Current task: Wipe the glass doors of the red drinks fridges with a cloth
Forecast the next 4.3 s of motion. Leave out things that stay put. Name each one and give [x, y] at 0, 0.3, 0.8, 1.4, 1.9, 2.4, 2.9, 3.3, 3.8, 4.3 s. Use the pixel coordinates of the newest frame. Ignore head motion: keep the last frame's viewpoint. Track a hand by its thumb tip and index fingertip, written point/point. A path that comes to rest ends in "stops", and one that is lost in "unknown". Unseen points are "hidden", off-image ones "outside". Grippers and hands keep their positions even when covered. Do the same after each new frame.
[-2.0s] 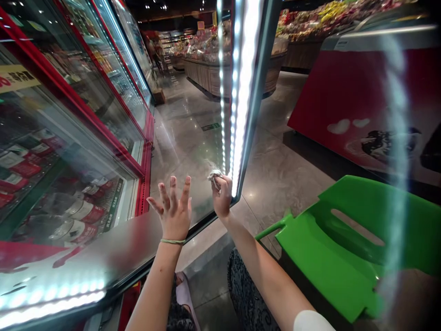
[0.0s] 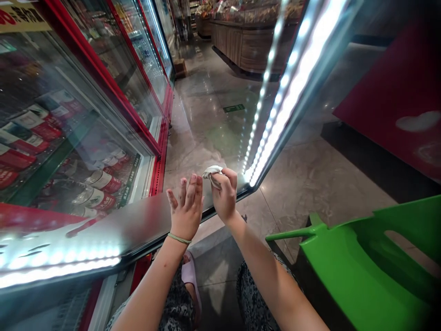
white cloth: [213, 173] [213, 173] [238, 172] [218, 174] [220, 182] [203, 176] [201, 184] [208, 183] [211, 180] [230, 177]
red-framed glass fridge door: [162, 133] [161, 136] [158, 136] [155, 140] [150, 138] [148, 137] [152, 139] [150, 144] [154, 144] [161, 142]
left hand: [201, 197]/[200, 179] [199, 198]/[199, 180] [196, 200]/[195, 182] [197, 201]/[193, 183] [190, 204]/[185, 188] [184, 205]/[177, 189] [181, 205]/[175, 190] [181, 206]/[175, 190] [183, 211]/[179, 194] [189, 210]/[184, 191]
right hand: [219, 175]/[218, 173] [218, 176]/[216, 173] [231, 176]/[233, 170] [219, 183]/[216, 178] [217, 185]/[214, 181] [203, 185]/[197, 181] [198, 189]/[190, 189] [203, 189]/[196, 190] [211, 187]/[204, 185] [225, 184]/[222, 177]

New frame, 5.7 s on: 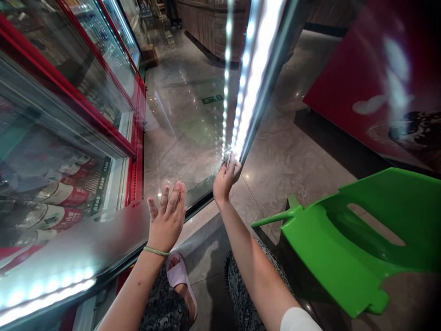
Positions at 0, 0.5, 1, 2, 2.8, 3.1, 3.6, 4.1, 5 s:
white cloth: [228, 158] [228, 161] [225, 167] [227, 171] [215, 183] [206, 184] [204, 189] [199, 192] [186, 200]
red-framed glass fridge door: [138, 133] [135, 134] [138, 133] [138, 139] [131, 138] [129, 139] [115, 134] [116, 137] [98, 144]
left hand: [184, 206]/[184, 187] [184, 209]/[183, 189] [183, 210]/[183, 191] [180, 216]/[185, 195] [179, 214]/[181, 194] [172, 216]/[173, 195] [140, 224]/[145, 204] [141, 224]/[140, 205] [121, 242]/[118, 228]
right hand: [226, 165]/[230, 153] [228, 163]/[230, 150] [224, 172]/[224, 165] [225, 175]/[226, 172] [214, 186]/[214, 179] [207, 188]/[206, 182] [200, 190]/[202, 183] [195, 197]/[202, 188] [175, 211]/[188, 197]

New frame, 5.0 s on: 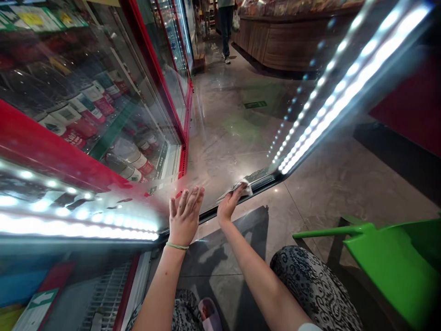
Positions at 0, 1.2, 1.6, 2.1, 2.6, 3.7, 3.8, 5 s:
white cloth: [238, 188] [213, 167] [180, 179] [154, 178] [137, 189] [250, 194] [246, 196] [212, 210]
red-framed glass fridge door: [200, 120] [188, 114] [171, 112] [146, 111] [128, 128] [170, 142] [181, 139] [182, 148]
left hand: [194, 206]/[202, 191] [177, 206]/[166, 194] [164, 208]/[144, 197] [138, 217]/[102, 212] [91, 245]/[52, 239] [167, 208]/[142, 201] [184, 208]/[172, 201] [164, 210]/[158, 196]
right hand: [227, 196]/[239, 187] [197, 187]/[194, 174] [177, 194]/[162, 186] [145, 197]/[117, 190] [145, 211]/[116, 209] [229, 204]/[232, 191] unknown

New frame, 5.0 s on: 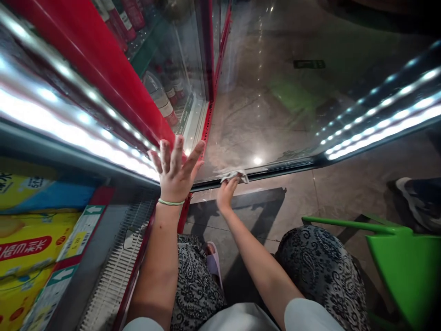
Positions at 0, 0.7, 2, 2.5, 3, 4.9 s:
white cloth: [234, 176] [218, 175] [178, 174] hidden hidden hidden
red-framed glass fridge door: [238, 87] [236, 88] [246, 22] outside hidden hidden
left hand: [196, 163]/[201, 144] [178, 165]/[185, 147] [130, 124]/[162, 78] [141, 135]/[158, 80] unknown
right hand: [223, 182]/[234, 173] [207, 185]/[207, 176] [189, 181]/[178, 182] unknown

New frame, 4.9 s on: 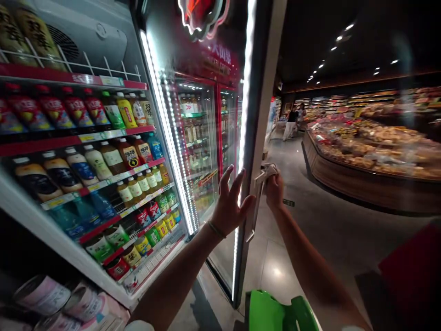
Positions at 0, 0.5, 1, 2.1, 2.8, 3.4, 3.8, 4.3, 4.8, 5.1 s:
white cloth: [269, 171] [176, 181] [71, 193] outside outside outside outside outside [3, 2] [31, 13]
red-framed glass fridge door: [210, 152] [124, 168] [109, 172] [95, 125] stops
left hand: [253, 199]/[244, 171] [118, 218]/[97, 199] [3, 190]/outside outside outside outside outside outside [22, 72]/[0, 49] [27, 74]/[19, 56]

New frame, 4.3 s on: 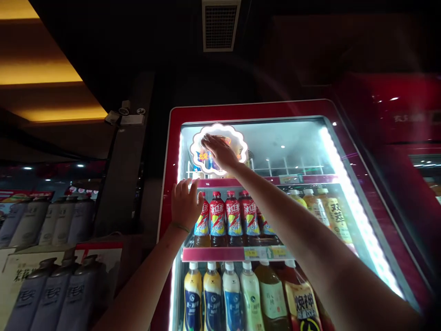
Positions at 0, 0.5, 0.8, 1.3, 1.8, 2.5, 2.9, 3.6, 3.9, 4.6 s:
white cloth: [206, 141] [236, 140] [247, 141] [264, 139] [280, 136] [306, 135] [325, 136] [334, 141] [338, 143] [283, 144]
left hand: [198, 192]/[199, 180] [228, 183]/[223, 169] [230, 185]/[231, 171] [231, 187]/[230, 173] [232, 187]/[230, 173] [265, 183]/[263, 168] [273, 185]/[268, 169] [273, 185]/[268, 169] [271, 185]/[261, 168] [257, 190]/[251, 177]
right hand: [215, 147]/[202, 138] [240, 146]/[228, 135] [253, 148]/[240, 138] [262, 145]/[253, 135] [272, 143]/[265, 135] [304, 143]/[293, 135] [325, 142]/[314, 133] unknown

